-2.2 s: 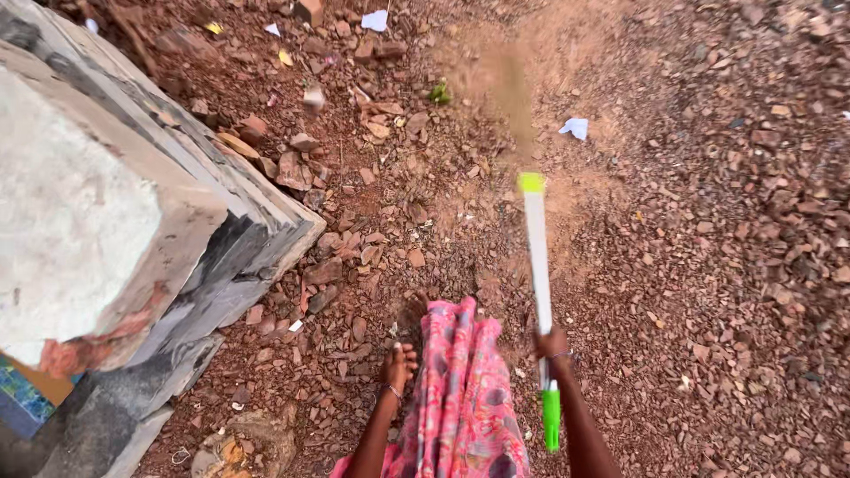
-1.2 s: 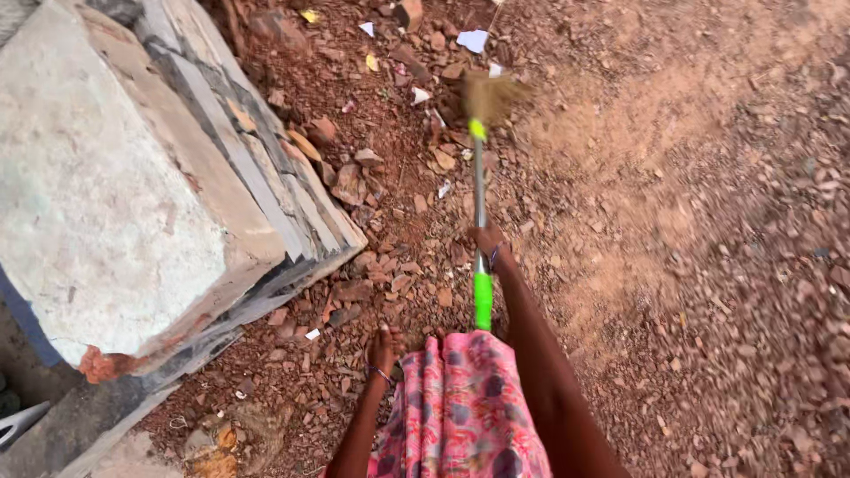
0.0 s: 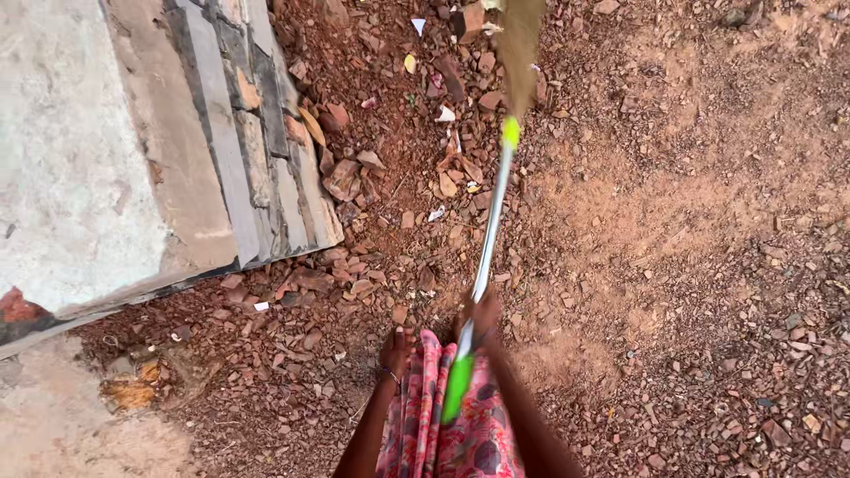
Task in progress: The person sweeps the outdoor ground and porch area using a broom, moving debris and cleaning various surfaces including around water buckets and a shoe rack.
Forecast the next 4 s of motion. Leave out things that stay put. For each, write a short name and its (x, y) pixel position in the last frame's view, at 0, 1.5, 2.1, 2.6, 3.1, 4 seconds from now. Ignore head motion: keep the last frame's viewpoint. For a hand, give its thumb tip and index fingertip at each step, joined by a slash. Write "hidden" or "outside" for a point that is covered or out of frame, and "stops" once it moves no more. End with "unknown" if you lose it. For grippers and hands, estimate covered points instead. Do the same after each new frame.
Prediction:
grass broom with steel and green handle: (498, 199) (232, 460) outside outside outside outside
left hand: (401, 319)/(414, 324) outside outside outside outside outside
right hand: (467, 287)/(470, 292) outside outside outside outside outside

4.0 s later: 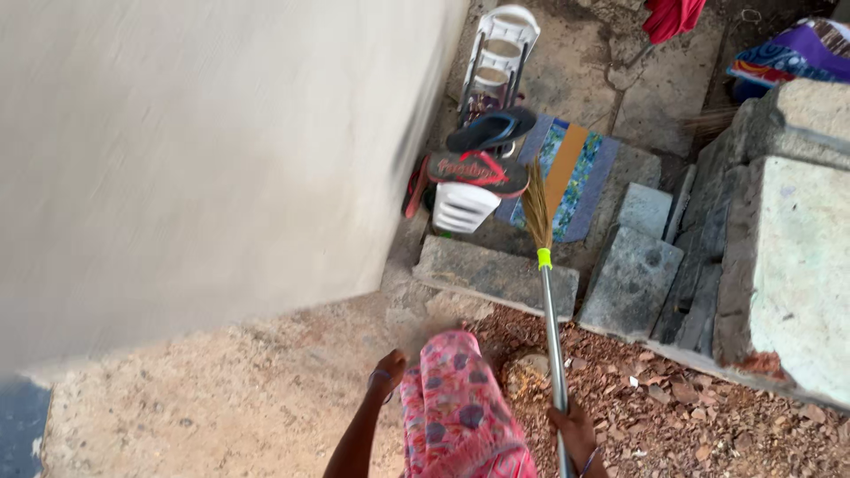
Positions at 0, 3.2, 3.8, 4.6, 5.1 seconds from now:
grass broom with steel and green handle: (551, 319) (537, 341) (580, 373) (601, 330) (567, 321)
blue doormat with orange stripe: (560, 177) (746, 304) (739, 301) stops
left hand: (409, 352)/(409, 349) (788, 205)/(784, 201) (598, 235)/(600, 230) (457, 264)/(456, 259) (475, 209)/(473, 180)
right hand: (548, 407)/(551, 402) (497, 408)/(504, 410) (513, 430)/(521, 429) (633, 470)/(640, 464) (589, 412)/(593, 392)

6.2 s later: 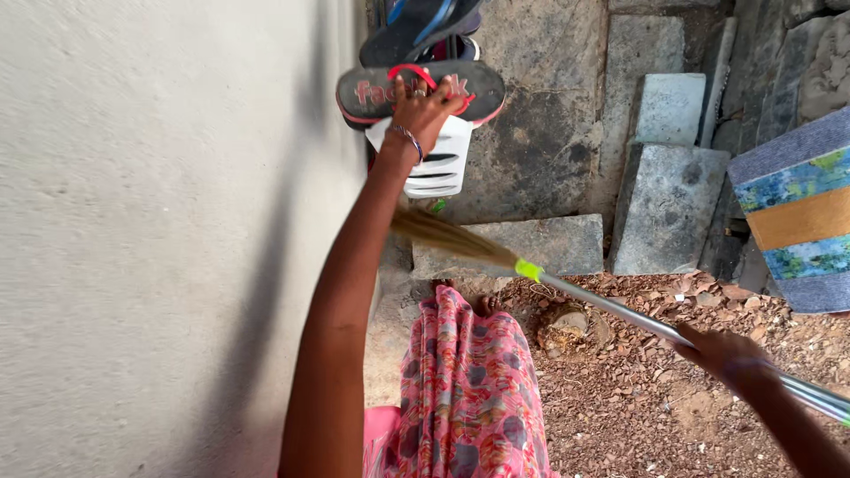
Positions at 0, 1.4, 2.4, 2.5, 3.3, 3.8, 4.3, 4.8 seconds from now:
grass broom with steel and green handle: (604, 303) (627, 207) (658, 255) (639, 269) (713, 184) (744, 240) (696, 205) (620, 157)
white shoe rack with footwear: (420, 93) (428, 79) (432, 86) (429, 83) (436, 83) (440, 101) (442, 86) (444, 69)
left hand: (439, 111)/(457, 101) (414, 67)/(448, 44) (413, 79)/(439, 57) (413, 67)/(442, 44) (437, 135)/(458, 95) (456, 187)/(469, 166) (473, 177)/(475, 166) (479, 183)/(485, 164)
right hand: (677, 348)/(678, 329) (720, 219)/(719, 207) (766, 325)/(737, 300) (779, 298)/(764, 271) (712, 257)/(735, 264) (753, 340)/(763, 321) (684, 264)/(696, 285) (596, 223)/(595, 235)

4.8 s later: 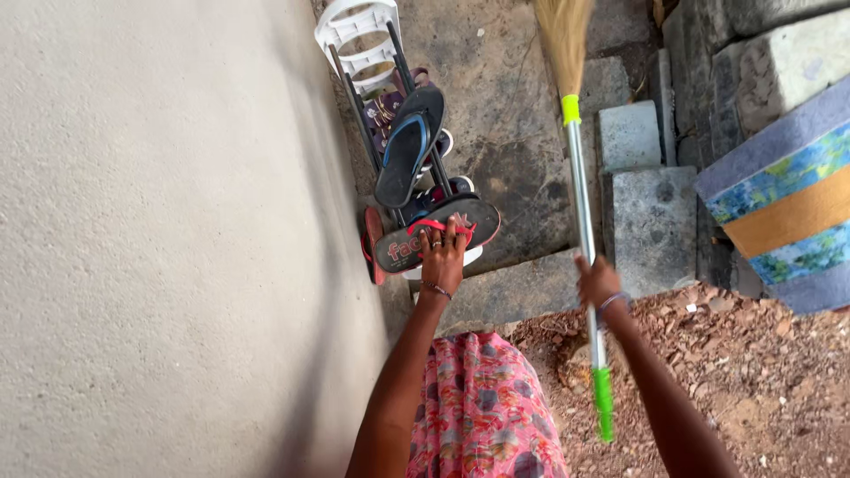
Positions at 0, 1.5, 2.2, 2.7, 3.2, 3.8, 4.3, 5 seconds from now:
grass broom with steel and green handle: (580, 199) (521, 73) (522, 60) (540, 112) (630, 175) (650, 325) outside outside
left hand: (456, 246)/(458, 229) (454, 246)/(457, 237) (453, 242)/(454, 235) (451, 247)/(454, 234) (444, 250)/(448, 236) (478, 310)/(466, 275) outside/(467, 456) outside
right hand: (573, 264)/(576, 273) (533, 116)/(537, 108) (510, 73)/(527, 86) (539, 145)/(553, 158) (641, 230)/(656, 245) (679, 392)/(684, 411) outside outside

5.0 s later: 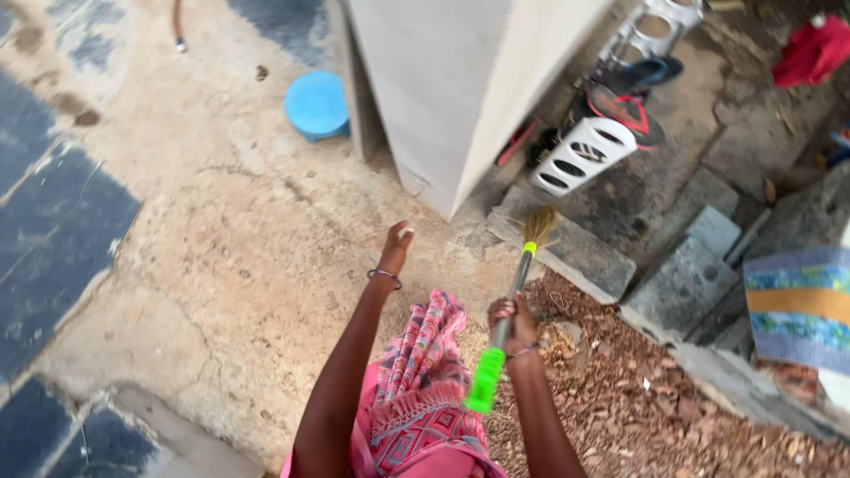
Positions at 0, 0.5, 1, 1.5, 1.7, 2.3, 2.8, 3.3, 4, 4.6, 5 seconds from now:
grass broom with steel and green handle: (515, 292) (399, 280) (275, 245) (223, 179) (209, 123) (258, 37) outside outside outside (220, 28) outside
left hand: (413, 230)/(409, 219) (273, 255)/(277, 252) (136, 286)/(152, 286) (138, 229)/(157, 230) (145, 190)/(162, 193) (134, 66)/(157, 71) (156, 1)/(176, 11) outside (177, 8)/(195, 16) (189, 33)/(203, 40) (199, 38)/(212, 44)
right hand: (514, 290)/(509, 300) (400, 266)/(404, 271) (278, 232)/(279, 238) (220, 167)/(224, 176) (208, 113)/(207, 121) (258, 20)/(260, 29) outside outside outside (252, 36)/(257, 27) outside

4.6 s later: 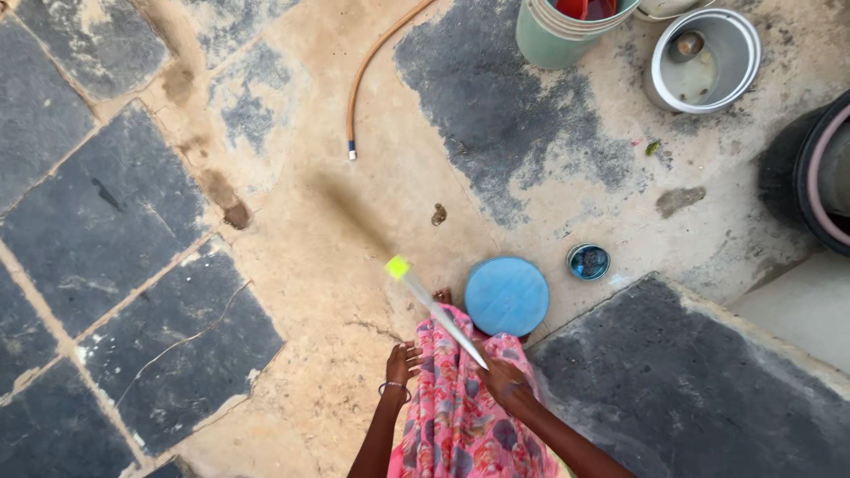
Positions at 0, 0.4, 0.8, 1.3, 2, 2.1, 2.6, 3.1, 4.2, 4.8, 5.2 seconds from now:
grass broom with steel and green handle: (438, 312) (617, 250) (550, 295) (605, 354) (697, 325) (709, 270) (715, 236) (680, 220) (785, 200) (743, 182) (752, 256)
left hand: (405, 339)/(416, 337) (414, 336)/(423, 335) (459, 318)/(467, 318) (498, 302)/(506, 308) (570, 245)/(575, 251) (579, 233)/(583, 241) (557, 136)/(558, 144) (577, 149)/(579, 158) (560, 126)/(558, 135) (568, 116)/(566, 126) (581, 99)/(580, 109)
right hand: (482, 363)/(487, 332) (613, 295)/(613, 306) (569, 351)/(578, 359) (608, 418)/(617, 430) (695, 321)/(677, 319) (703, 265)/(687, 266) (683, 250)/(666, 259) (666, 225)/(640, 228) (782, 213)/(784, 191) (739, 187)/(723, 190) (726, 258)/(711, 253)

